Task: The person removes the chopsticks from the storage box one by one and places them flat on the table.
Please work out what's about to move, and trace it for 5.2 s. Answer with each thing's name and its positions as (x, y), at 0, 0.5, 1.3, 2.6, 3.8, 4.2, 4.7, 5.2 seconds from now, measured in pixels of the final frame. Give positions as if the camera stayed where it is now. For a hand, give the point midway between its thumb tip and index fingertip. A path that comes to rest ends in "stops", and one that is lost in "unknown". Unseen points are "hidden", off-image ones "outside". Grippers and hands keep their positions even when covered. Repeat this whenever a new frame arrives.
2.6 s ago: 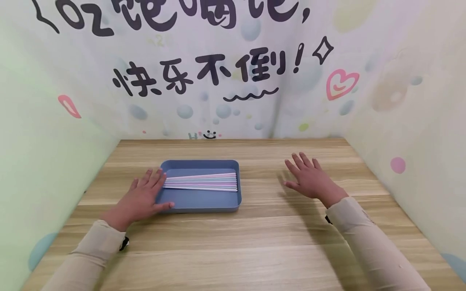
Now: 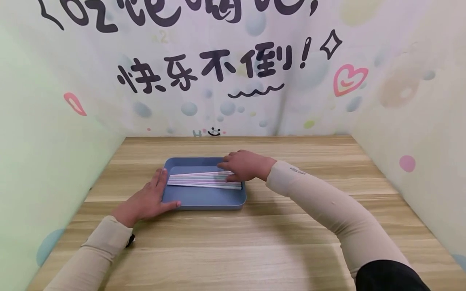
right hand: (221, 174) (211, 170) (207, 169) (204, 173) stops

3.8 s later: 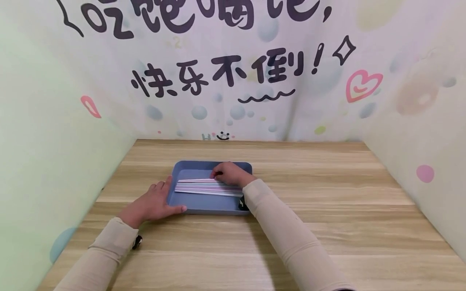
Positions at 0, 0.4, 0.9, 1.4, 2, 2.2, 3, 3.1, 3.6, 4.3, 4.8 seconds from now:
pale pink striped chopstick: (213, 179) (213, 180) (213, 179) (214, 178) (215, 178) (215, 176) (217, 171) (219, 170) (237, 168) (269, 175) (285, 185)
right hand: (213, 178) (212, 179) (212, 179) (212, 178) (212, 176) (211, 176) (215, 171) (216, 169) (234, 167) (266, 175) (281, 184)

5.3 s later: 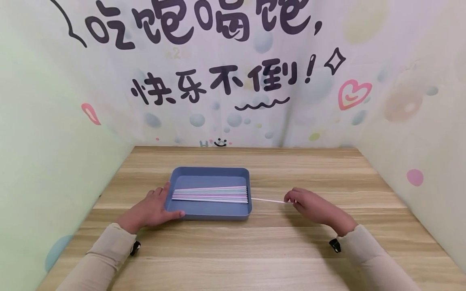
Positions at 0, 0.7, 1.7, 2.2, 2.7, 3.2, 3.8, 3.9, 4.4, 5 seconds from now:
pale pink striped chopstick: (291, 203) (296, 212) stops
right hand: (287, 202) (290, 210) (290, 211) (273, 199) (243, 185) (222, 180) (210, 176) (210, 177) (210, 184) (211, 187)

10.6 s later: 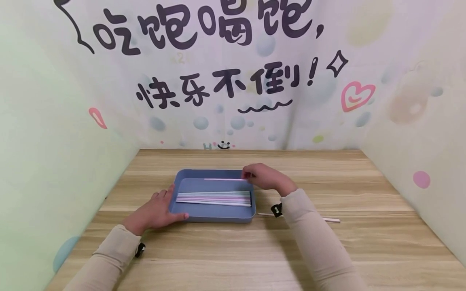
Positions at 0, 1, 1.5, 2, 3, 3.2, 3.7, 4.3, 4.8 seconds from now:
pink striped chopstick: (244, 179) (292, 199) (298, 207) (298, 210) stops
right hand: (244, 180) (292, 199) (298, 208) (299, 210) (298, 212) (299, 212) (294, 205) (257, 187) (228, 183)

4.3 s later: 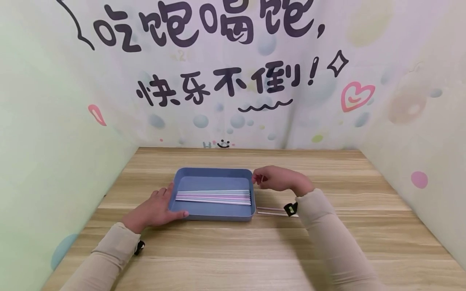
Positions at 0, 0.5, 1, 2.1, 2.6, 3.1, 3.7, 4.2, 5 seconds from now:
light blue striped chopstick: (213, 191) (213, 191) (213, 191) (213, 190) (214, 190) (214, 189) (214, 188) (216, 185) (236, 184)
right hand: (257, 186) (228, 182) (218, 184) (215, 190) (215, 189) (214, 190) (214, 188) (218, 185) (238, 184)

